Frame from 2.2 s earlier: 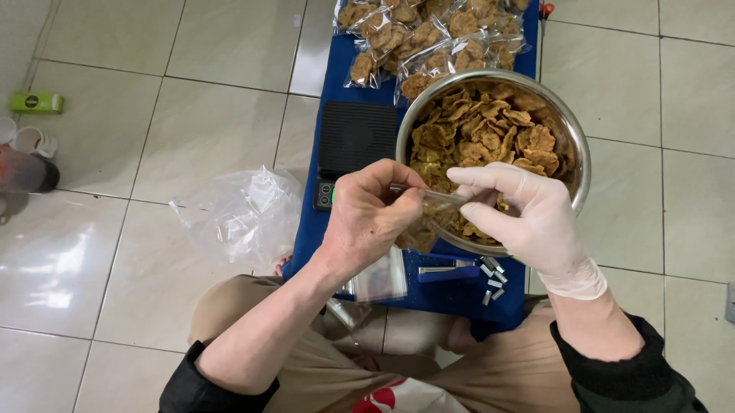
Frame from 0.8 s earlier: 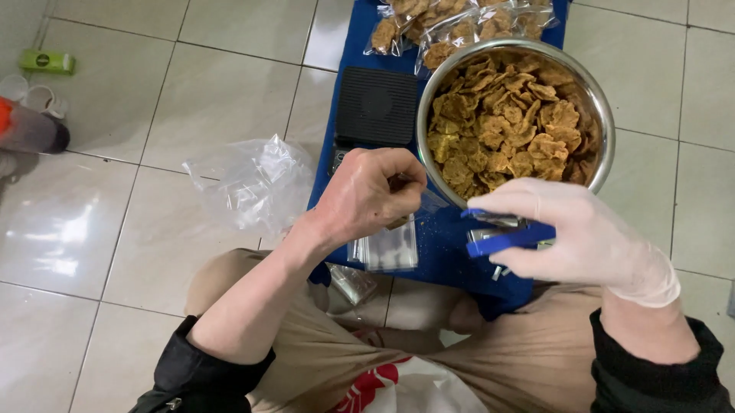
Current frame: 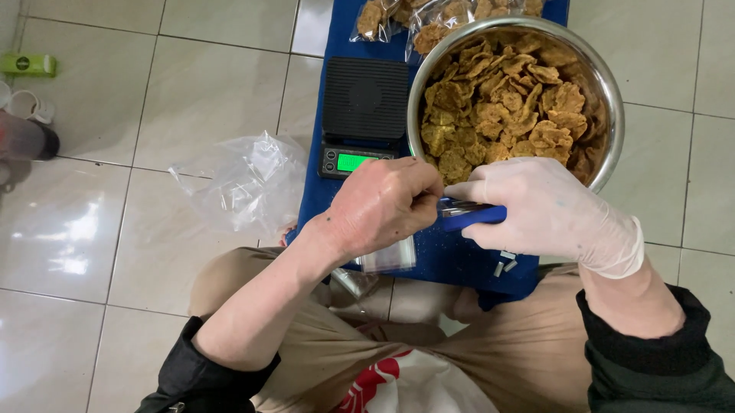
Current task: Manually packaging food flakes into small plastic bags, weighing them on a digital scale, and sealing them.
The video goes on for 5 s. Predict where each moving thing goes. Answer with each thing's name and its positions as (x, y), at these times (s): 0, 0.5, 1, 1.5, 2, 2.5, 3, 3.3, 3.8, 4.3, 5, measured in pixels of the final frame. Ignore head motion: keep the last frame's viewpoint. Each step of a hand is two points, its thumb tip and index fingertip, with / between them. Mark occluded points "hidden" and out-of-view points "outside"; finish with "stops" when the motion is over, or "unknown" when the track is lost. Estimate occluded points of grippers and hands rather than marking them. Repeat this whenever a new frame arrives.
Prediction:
blue stapler: (471, 213) (474, 209) (487, 194) (490, 191) (480, 187) (485, 185) (487, 189) (490, 188) (493, 188) (492, 190) (507, 192)
left hand: (418, 193)/(426, 201) (423, 188)/(432, 196) (440, 172)/(448, 178) (441, 173)/(449, 179) (445, 170)/(454, 174) (432, 162)/(463, 148) (435, 170)/(455, 145) (442, 168)/(460, 149) (444, 167)/(466, 150) (444, 174)/(470, 144) (450, 197)/(462, 184)
right hand: (470, 225)/(444, 202) (471, 218)/(448, 195) (482, 204)/(464, 174) (482, 200)/(464, 176) (479, 188)/(469, 172) (485, 188)/(470, 168) (481, 196)/(463, 168) (480, 194)/(466, 168) (486, 191)/(467, 168) (486, 191)/(474, 174) (485, 191)/(482, 178)

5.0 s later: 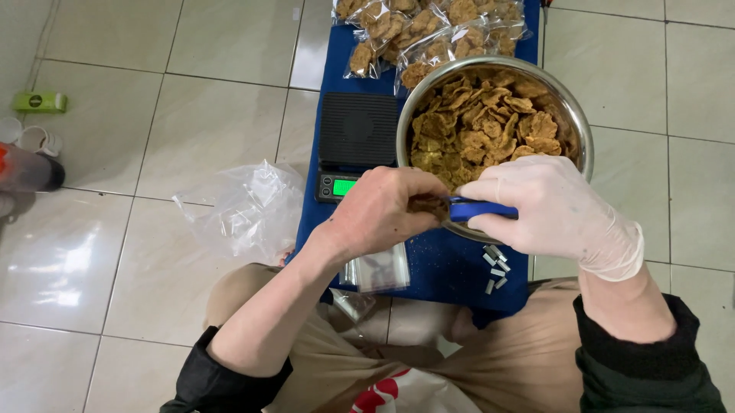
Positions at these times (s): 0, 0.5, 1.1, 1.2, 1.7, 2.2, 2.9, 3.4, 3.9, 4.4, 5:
small clear plastic bag of flakes: (432, 206) (415, 163) (403, 149) (402, 149) (398, 146) (441, 157) (424, 185) (472, 146) (505, 78) (454, 19) (448, 16)
blue stapler: (481, 210) (471, 276) (428, 258) (429, 256) (450, 258) stops
left hand: (436, 218)/(447, 206) (406, 159)/(411, 120) (398, 151)/(397, 118) (396, 149)/(395, 123) (394, 141)/(383, 108) (432, 160)/(421, 117) (334, 137)/(441, 119) (328, 115)/(395, 112) (312, 112)/(321, 100) (308, 119)/(316, 104) (324, 149)/(331, 129)
right hand: (468, 211)/(465, 200) (467, 289)/(433, 248) (455, 258)/(430, 229) (455, 254)/(431, 225) (416, 273)/(420, 259) (456, 182)/(465, 153) (422, 203)/(439, 165) (489, 154)/(494, 129) (523, 86)/(537, 57) (461, 24)/(469, 2) (446, 69)/(442, 42)

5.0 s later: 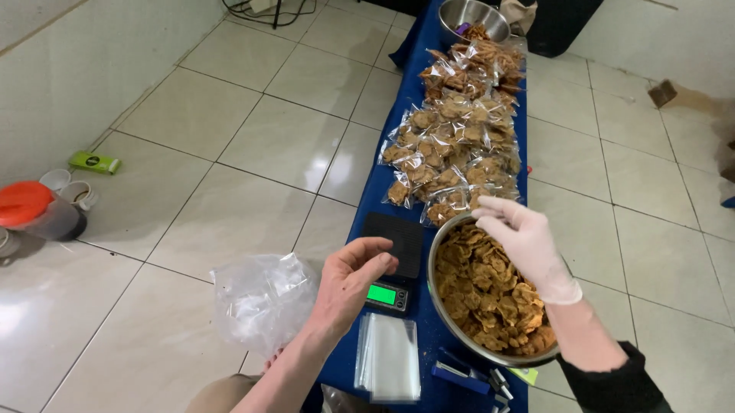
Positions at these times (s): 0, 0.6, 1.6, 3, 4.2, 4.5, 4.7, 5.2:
small clear plastic bag: hidden (397, 355) (392, 357) (478, 327) (471, 311) (474, 317) (474, 322) (451, 305)
left hand: (390, 258)/(394, 244) (404, 376)/(392, 372) (395, 372)/(388, 371) (466, 326)/(459, 323) (489, 314)/(472, 318) (483, 317)/(473, 321) (485, 324)/(474, 332) (449, 289)/(444, 300)
right hand: (478, 219)/(475, 201) (495, 320)/(483, 298) (492, 349)/(482, 332) (503, 327)/(502, 321) (478, 321)/(472, 318) (491, 314)/(481, 314) (490, 318)/(480, 317) (509, 298)/(500, 288)

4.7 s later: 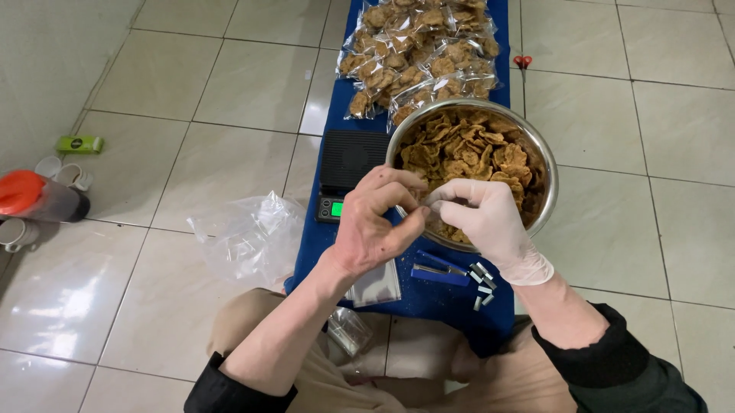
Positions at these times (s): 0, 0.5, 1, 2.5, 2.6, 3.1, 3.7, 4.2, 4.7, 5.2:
small clear plastic bag: (418, 209) (394, 197) (382, 193) (386, 183) (391, 185) (397, 184) (403, 190) (414, 186) (420, 189) (431, 200)
brown food flake: hidden hidden hidden (442, 149) (435, 150) (419, 158) (428, 163) (425, 168) (431, 166) (431, 184)
left hand: (426, 207)/(414, 217) (388, 181)/(383, 191) (375, 177)/(370, 183) (381, 171)/(375, 179) (385, 171)/(381, 179) (395, 167)/(394, 176) (405, 179)/(409, 167) (423, 180)/(411, 146) (438, 180)/(422, 141) (455, 195)/(449, 176)
right hand: (435, 202)/(424, 203) (470, 184)/(462, 177) (435, 212)/(438, 203) (426, 158)/(424, 142) (425, 158)/(429, 135) (418, 161)/(419, 142) (431, 173)/(428, 149) (435, 173)/(421, 154) (439, 181)/(435, 139) (438, 175)/(434, 170)

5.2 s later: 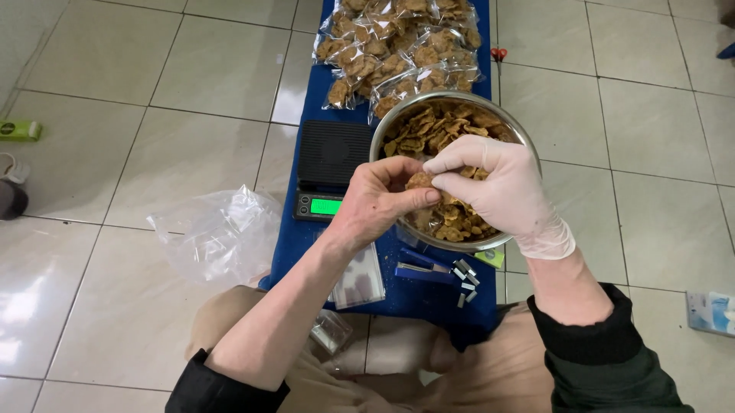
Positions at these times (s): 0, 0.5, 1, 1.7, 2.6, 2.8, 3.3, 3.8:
small clear plastic bag: (420, 201) (414, 174) (400, 168) (417, 174) (424, 186) (422, 186) (428, 193) (427, 202)
brown food flake: (420, 185) (405, 165) (393, 159) (407, 176) (419, 187) (417, 187) hidden hidden
brown food flake: hidden hidden hidden (456, 166) (446, 168) (445, 170) (443, 184) hidden
left hand: (446, 196)/(439, 175) (434, 189)/(428, 161) (421, 178)/(413, 151) (436, 197)/(431, 168) (435, 207)/(436, 179) (432, 206)/(433, 175) (441, 207)/(441, 178) (443, 192)/(439, 175)
right hand: (428, 174)/(424, 170) (475, 153)/(467, 138) (471, 200)/(472, 198) (467, 168)/(460, 160) (467, 164)/(460, 167) (468, 164)/(460, 164) (463, 174)/(458, 184) (444, 197)/(435, 182)

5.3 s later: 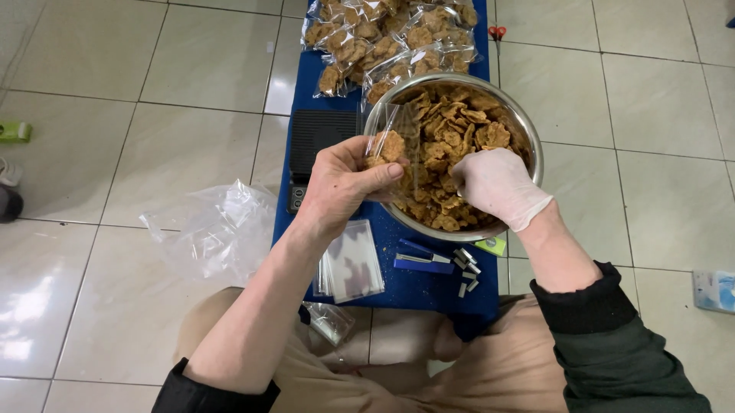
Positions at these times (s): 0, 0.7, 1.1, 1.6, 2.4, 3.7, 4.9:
small clear plastic bag: (393, 149) (423, 177) (432, 183) (431, 187) (422, 171) (382, 152) (426, 181)
brown food flake: hidden (481, 138) (476, 164) (458, 172) hidden hidden hidden
left hand: (407, 167)/(400, 148) (430, 206)/(432, 166) (428, 209)/(436, 172) (428, 209)/(433, 171) (427, 201)/(429, 158) (405, 176)/(395, 139) (428, 205)/(433, 174)
right hand: (459, 188)/(465, 191) (483, 140)/(477, 118) (476, 150)/(483, 144) (468, 174)/(459, 154) (491, 147)/(474, 131) (452, 188)/(452, 187) (479, 140)/(475, 144)

